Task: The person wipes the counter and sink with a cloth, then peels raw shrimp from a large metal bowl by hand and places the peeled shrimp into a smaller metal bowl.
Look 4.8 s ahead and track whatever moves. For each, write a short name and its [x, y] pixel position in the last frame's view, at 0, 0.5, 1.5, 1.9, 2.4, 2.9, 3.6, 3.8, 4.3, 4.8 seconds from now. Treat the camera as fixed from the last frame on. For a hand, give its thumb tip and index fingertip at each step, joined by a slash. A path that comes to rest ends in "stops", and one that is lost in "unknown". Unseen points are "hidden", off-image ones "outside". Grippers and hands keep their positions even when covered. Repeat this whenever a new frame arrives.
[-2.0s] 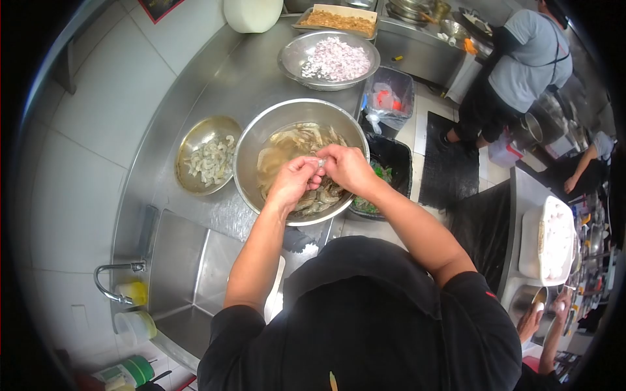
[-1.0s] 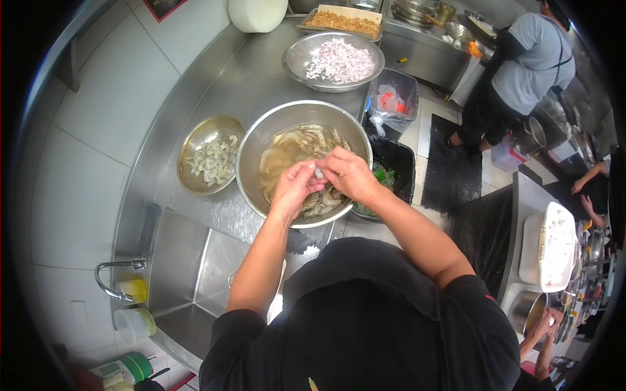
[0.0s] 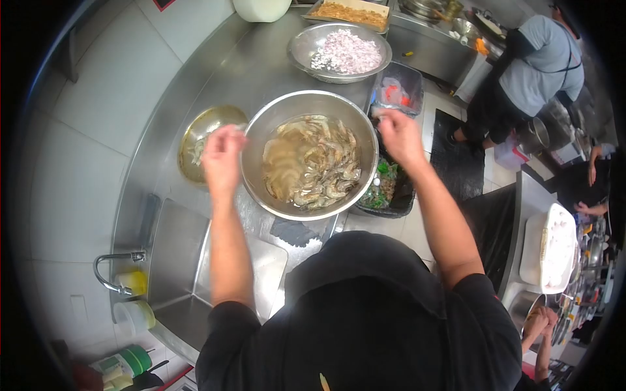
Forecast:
raw shrimp: hidden hidden [280, 123] [324, 158] [330, 166] [323, 166] [321, 162] [323, 162] [310, 155] hidden
left hand: [233, 132]/[234, 126] [301, 162]/[303, 153] [277, 120]/[276, 119] [324, 158]/[330, 159] [322, 164]/[325, 161] [323, 163]/[325, 161] [315, 160]/[318, 157] [316, 162]/[318, 158] [303, 152]/[305, 149] [263, 138]/[256, 132]
right hand: [382, 121]/[380, 114] [339, 168]/[343, 152] [383, 130]/[385, 130] [332, 166]/[326, 150] [334, 155]/[328, 157] [324, 163]/[327, 160] [332, 164]/[328, 165] [332, 165]/[331, 162] [387, 125]/[392, 113] [340, 156]/[344, 149]

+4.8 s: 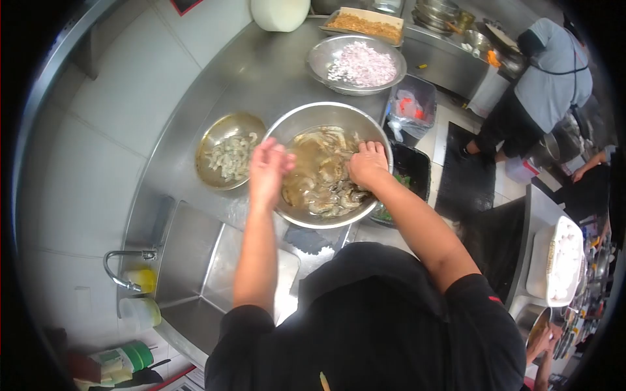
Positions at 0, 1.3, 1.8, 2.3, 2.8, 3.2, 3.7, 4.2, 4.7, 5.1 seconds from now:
raw shrimp: hidden [321, 172] [329, 174] [332, 177] [335, 178] [335, 181] [330, 173] [332, 176] [332, 181] [333, 184]
left hand: [282, 147]/[275, 140] [319, 173]/[322, 169] [323, 172]/[327, 171] [326, 175]/[331, 177] [328, 175]/[330, 178] [328, 175]/[331, 179] [324, 170]/[325, 173] [327, 176]/[327, 180] [326, 177]/[331, 175] [327, 180]/[332, 173]
right hand: [355, 167]/[358, 160] [383, 144]/[380, 135] [339, 175]/[337, 164] [335, 175]/[327, 168] [340, 172]/[334, 172] [339, 173]/[335, 177] [332, 173]/[328, 167] [340, 177]/[334, 169] [335, 184]/[327, 173] [339, 187]/[341, 185]

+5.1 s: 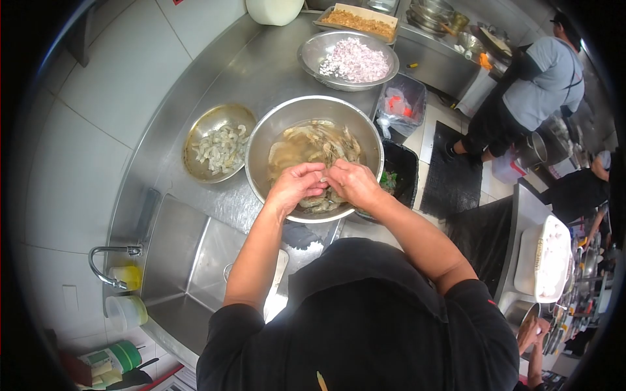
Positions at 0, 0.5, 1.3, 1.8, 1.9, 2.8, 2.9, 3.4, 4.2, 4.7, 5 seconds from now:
raw shrimp: [324, 178] [321, 172] [315, 167] [317, 169] [317, 170] [291, 152] [257, 137] hidden hidden hidden hidden
raw shrimp: hidden hidden hidden hidden hidden hidden hidden hidden [308, 167] [348, 150] [351, 152]
left hand: [318, 173]/[323, 167] [316, 170]/[315, 164] [304, 170]/[304, 162] [310, 171]/[310, 163] [311, 172]/[311, 164] [285, 155]/[282, 151] [250, 140]/[246, 137] [260, 156]/[258, 150] [306, 172]/[302, 164] [346, 150]/[345, 150] [353, 155]/[352, 159]
right hand: [330, 181]/[332, 178] [325, 179]/[324, 171] [330, 166]/[329, 163] [325, 173]/[323, 171] [327, 173]/[325, 174] [401, 128]/[394, 124] [418, 127]/[414, 123] [413, 151]/[415, 149] [349, 171]/[350, 163] [356, 153]/[350, 138] [357, 160]/[350, 151]

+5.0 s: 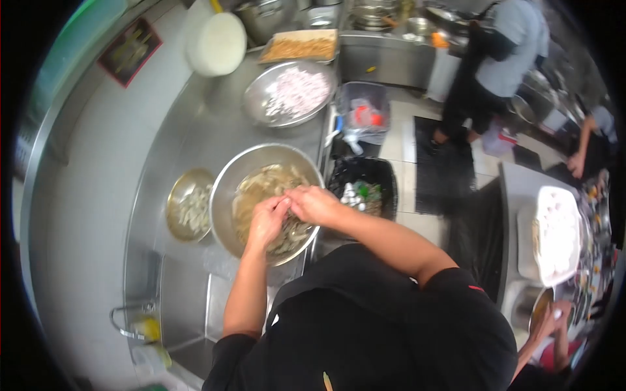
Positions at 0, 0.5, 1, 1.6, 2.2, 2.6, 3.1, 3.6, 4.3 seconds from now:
raw shrimp: [288, 196] [288, 201] [288, 199] [284, 194] [279, 189] [268, 204] [263, 195] [261, 199] hidden
left hand: [289, 199]/[293, 202] [287, 203]/[288, 199] [285, 203]/[286, 200] [284, 198]/[283, 191] [276, 192]/[272, 187] [268, 209]/[266, 202] [260, 200]/[262, 196] [259, 202]/[259, 199] [217, 212]/[213, 200]
right hand: [294, 202]/[287, 195] [294, 202]/[289, 197] [295, 197]/[287, 191] [291, 194]/[287, 191] [289, 187]/[286, 184] [277, 202]/[271, 198] [285, 186]/[282, 183] [279, 193]/[275, 190] [364, 164]/[367, 149]

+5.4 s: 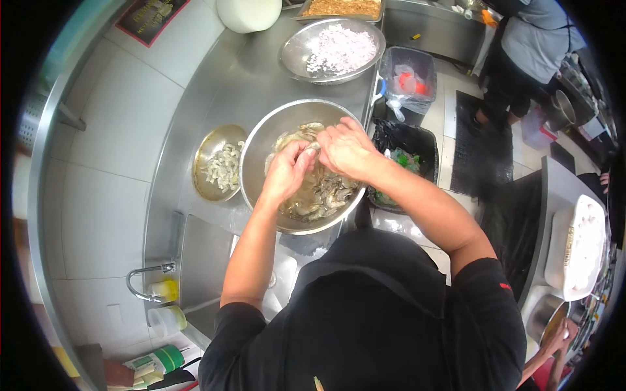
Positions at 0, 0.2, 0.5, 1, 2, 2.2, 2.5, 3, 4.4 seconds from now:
raw shrimp: [314, 147] [332, 141] [306, 148] [316, 155] [323, 158] [322, 158] [319, 161] [314, 161] hidden
left hand: [312, 151]/[311, 150] [328, 145]/[327, 145] [305, 146]/[307, 144] [316, 156]/[322, 159] [320, 160]/[319, 152] [320, 158]/[320, 151] [318, 166]/[320, 158] [310, 168]/[311, 160] [272, 159]/[265, 150]
right hand: [323, 153]/[328, 142] [346, 144]/[352, 138] [390, 131]/[391, 121] [321, 161]/[318, 148] [320, 159]/[321, 156] [320, 159]/[322, 154] [323, 165]/[318, 150] [325, 165]/[326, 167] [352, 156]/[353, 140]

